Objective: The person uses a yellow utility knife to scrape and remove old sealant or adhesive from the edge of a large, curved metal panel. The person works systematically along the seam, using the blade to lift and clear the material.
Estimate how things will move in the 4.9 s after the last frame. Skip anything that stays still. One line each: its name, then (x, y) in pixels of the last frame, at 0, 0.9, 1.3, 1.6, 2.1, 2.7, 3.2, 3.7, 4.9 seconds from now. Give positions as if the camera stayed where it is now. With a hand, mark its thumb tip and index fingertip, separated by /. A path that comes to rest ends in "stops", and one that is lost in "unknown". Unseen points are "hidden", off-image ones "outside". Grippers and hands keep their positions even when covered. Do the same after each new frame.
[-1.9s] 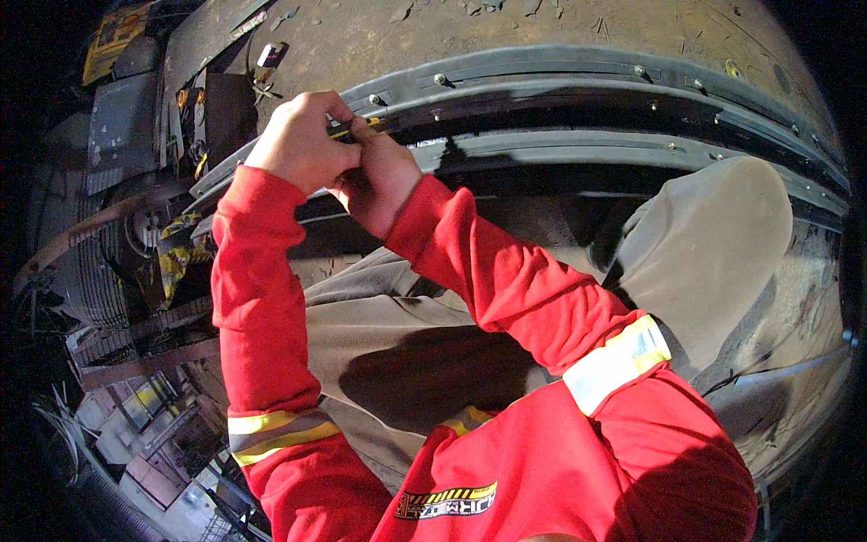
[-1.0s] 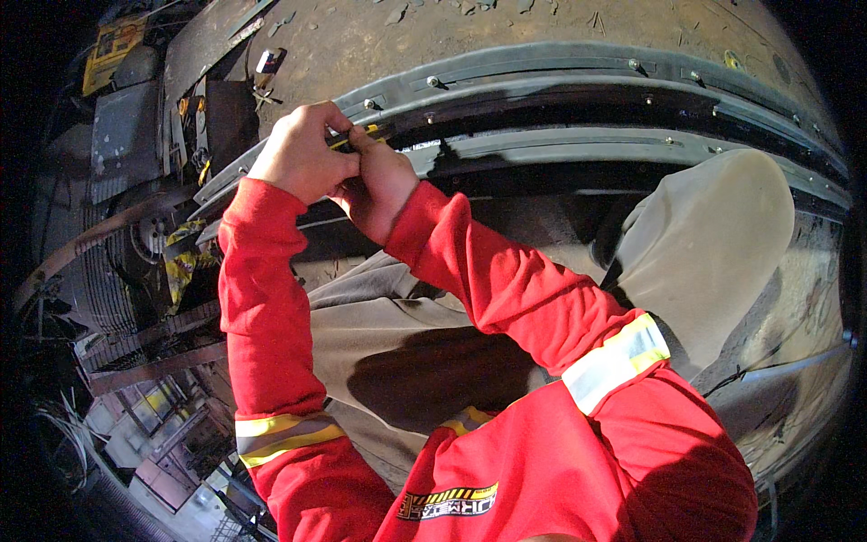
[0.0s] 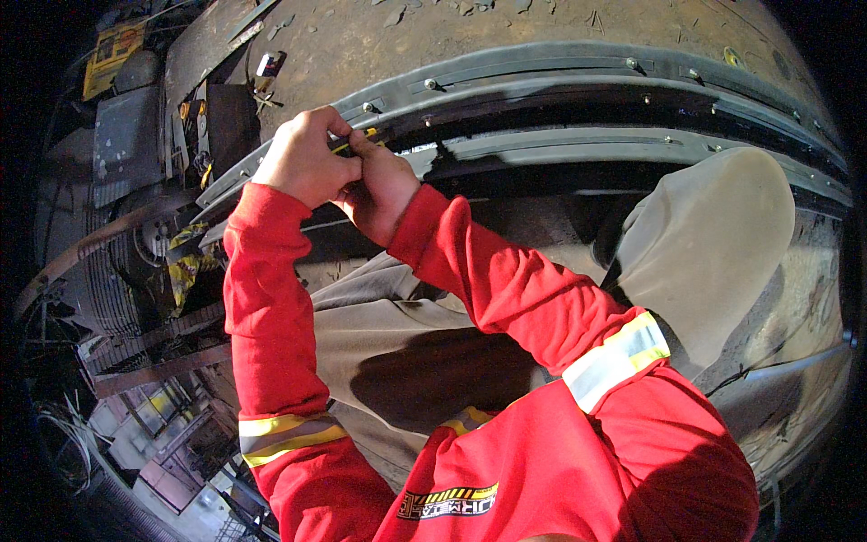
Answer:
yellow and black utility knife: (351, 141) (315, 124) (238, 88) (304, 163) (379, 168) (390, 162) (389, 158) (395, 155) (339, 220)
long metal panel with bolted rubber strips: (512, 133) (512, 133) (512, 133) (512, 133) (512, 133) (512, 133) (512, 133) (512, 133) (356, 165)
left hand: (353, 161)/(340, 137) (326, 138)/(314, 115) (243, 121)/(228, 91) (322, 201)/(305, 182) (390, 196)/(362, 160) (401, 187)/(372, 154) (404, 187)/(373, 152) (410, 185)/(383, 150) (362, 249)/(332, 227)
right hand: (356, 131)/(332, 140) (324, 113)/(303, 114) (248, 73)/(243, 97) (309, 177)/(324, 170) (402, 112)/(405, 101) (399, 111)/(402, 103) (398, 112)/(400, 104) (399, 115)/(403, 106) (433, 94)/(432, 63)

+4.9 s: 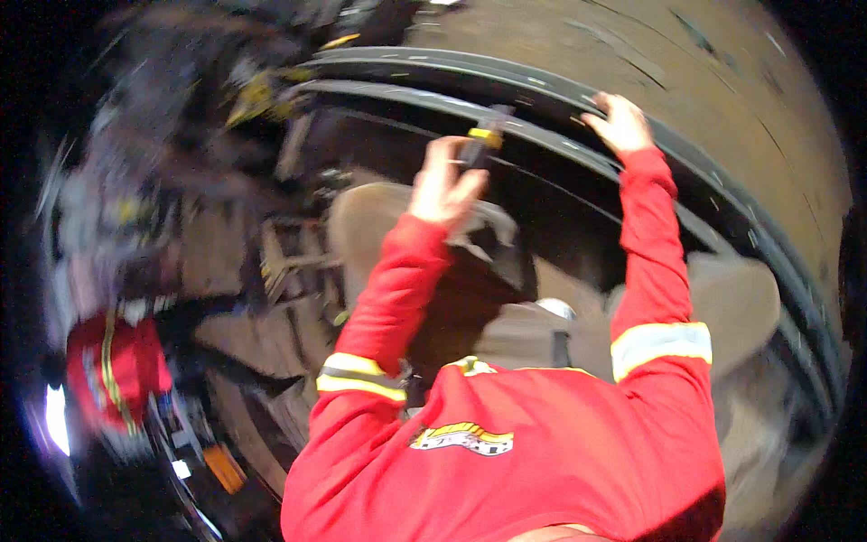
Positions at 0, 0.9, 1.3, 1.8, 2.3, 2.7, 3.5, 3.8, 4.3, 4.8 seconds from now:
yellow and black utility knife: (478, 144) (529, 136) (532, 137) (538, 136) (536, 139) (535, 137) (531, 138) (528, 140) (526, 142) (465, 190)
long metal panel with bolted rubber strips: (522, 119) (575, 163) (570, 159) (570, 159) (569, 159) (569, 158) (569, 159) (570, 159) (570, 160) (558, 159)
left hand: (478, 174)/(468, 144) (516, 147)/(534, 126) (525, 146)/(540, 129) (531, 144)/(544, 129) (520, 138)/(542, 131) (509, 134)/(539, 128) (506, 140)/(537, 129) (503, 140)/(532, 130) (499, 141)/(528, 131) (453, 190)/(489, 174)
right hand: (585, 120)/(596, 102) (605, 198)/(621, 134) (601, 192)/(620, 133) stops

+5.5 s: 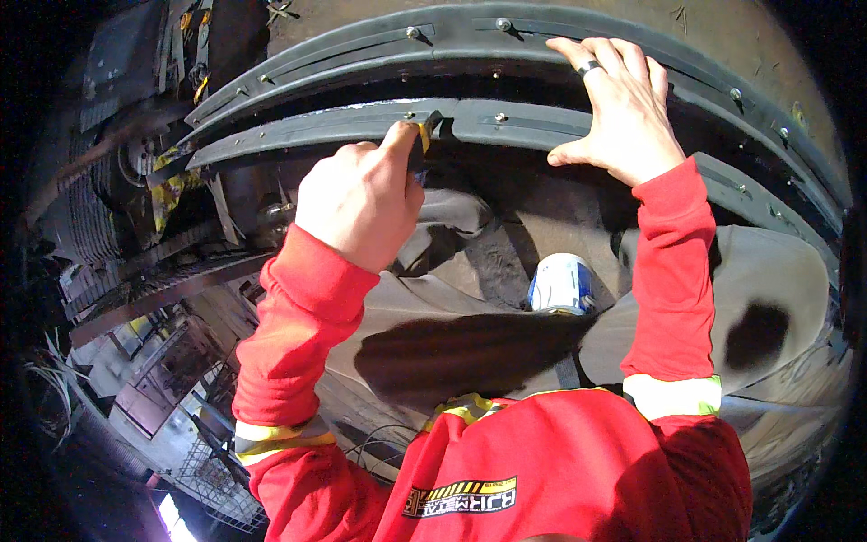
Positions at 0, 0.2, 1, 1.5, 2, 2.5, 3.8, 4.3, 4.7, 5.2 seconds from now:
yellow and black utility knife: (417, 144) (417, 146) (420, 125) (420, 128) (388, 165) (430, 174) (340, 192) (300, 205) (276, 162) (402, 140)
long metal panel with bolted rubber strips: (501, 103) (498, 104) (493, 105) (491, 104) (477, 106) (496, 99) (508, 91) (505, 88) (507, 98) (500, 111)
left hand: (405, 180)/(412, 134) (401, 181)/(411, 133) (411, 151)/(421, 111) (419, 148)/(424, 110) (391, 186)/(400, 138) (446, 216)/(418, 162) (355, 226)/(324, 196) (331, 215)/(316, 195) (272, 173)/(256, 154) (400, 153)/(398, 125)
right hand: (570, 143)/(555, 40) (562, 139)/(554, 41) (552, 135)/(552, 42) (557, 141)/(549, 41) (554, 143)/(545, 40) (555, 130)/(551, 29) (575, 106)/(535, 32) (572, 94)/(535, 15) (557, 70)/outside (450, 144)/(423, 153)

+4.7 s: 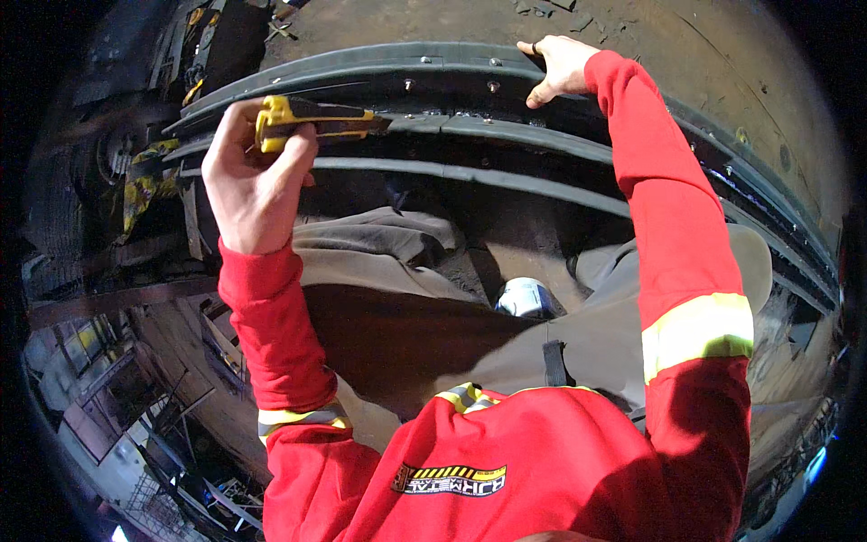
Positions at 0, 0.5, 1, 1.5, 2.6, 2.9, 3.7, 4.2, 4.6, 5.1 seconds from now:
yellow and black utility knife: (314, 123) (416, 133) (415, 119) (423, 118) (416, 104) (416, 100) (408, 94) (407, 84) (399, 77) (382, 83)
left hand: (309, 131)/(297, 112) (413, 144)/(415, 120) (429, 122)/(417, 109) (434, 117)/(423, 104) (433, 106)/(424, 92) (432, 102)/(422, 87) (426, 96)/(417, 81) (424, 87)/(413, 71) (418, 71)/(405, 56) (394, 88)/(372, 72)
right hand: (535, 99)/(520, 41) (452, 144)/(426, 151) (434, 123)/(408, 122) (443, 124)/(418, 120) (434, 105)/(407, 108) (428, 113)/(405, 110) (426, 108)/(401, 101) (417, 107)/(395, 101) (406, 92)/(390, 86) (406, 77)/(374, 86)

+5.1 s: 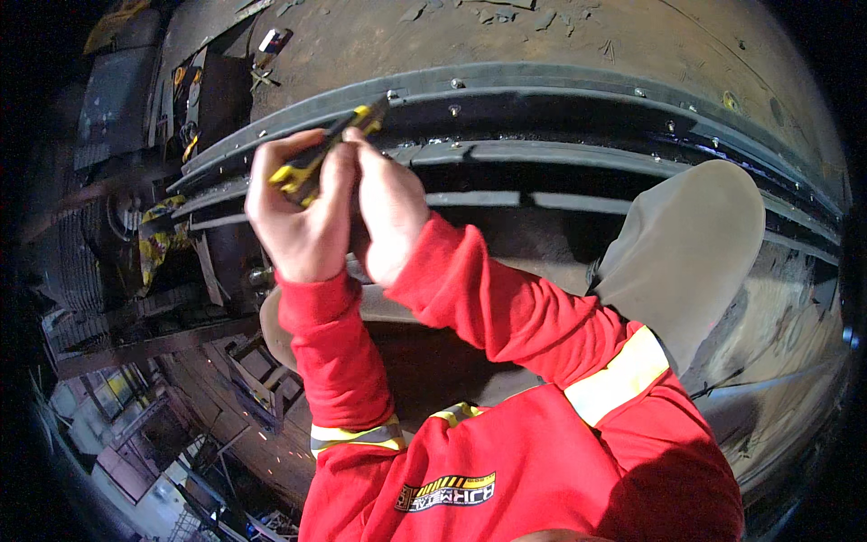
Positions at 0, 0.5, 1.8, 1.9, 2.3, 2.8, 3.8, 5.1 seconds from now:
yellow and black utility knife: (325, 146) (362, 157) (347, 153) (347, 153) (353, 153) (396, 146) (406, 131) (391, 139)
left hand: (336, 148)/(315, 137) (376, 153)/(357, 147) (351, 182)/(332, 151) (351, 182)/(331, 151) (361, 181)/(340, 151) (411, 178)/(379, 137) (432, 173)/(396, 134) (384, 162)/(390, 139)
right hand: (352, 130)/(326, 145) (389, 137)/(367, 150) (409, 100)/(414, 90) (409, 97)/(414, 90) (420, 149)/(430, 139) (423, 109)/(419, 96) (418, 106)/(414, 97) (427, 109)/(423, 92)

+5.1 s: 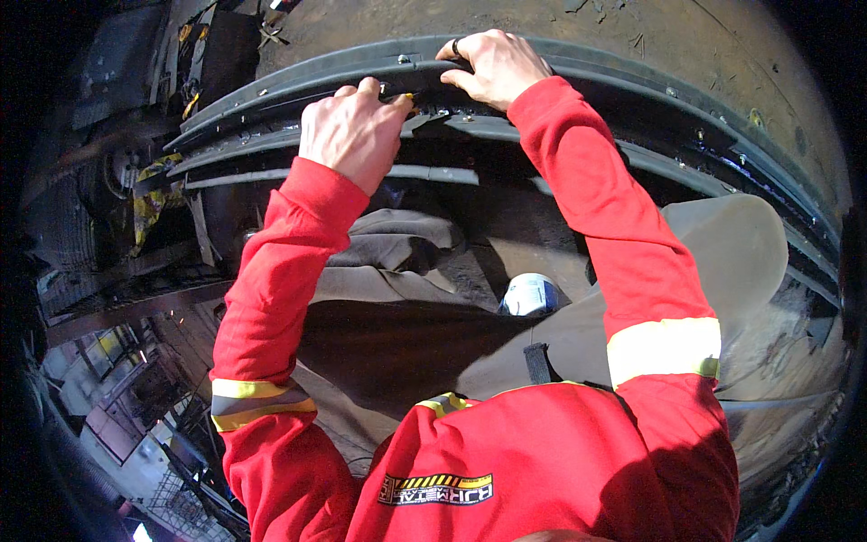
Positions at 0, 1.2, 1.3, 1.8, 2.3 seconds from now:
yellow and black utility knife: (401, 103) (227, 159) (230, 159) (211, 198) (235, 119)
long metal panel with bolted rubber strips: (465, 122) (466, 119) (472, 116) (476, 113) (518, 121)
left hand: (391, 128)/(399, 103) (244, 168)/(237, 154) (249, 172)/(234, 153) (219, 200)/(204, 176) (260, 138)/(249, 112)
right hand: (444, 75)/(442, 57) (426, 145)/(439, 120) (432, 136)/(446, 118) (428, 128)/(439, 118) (471, 189)/(472, 172)

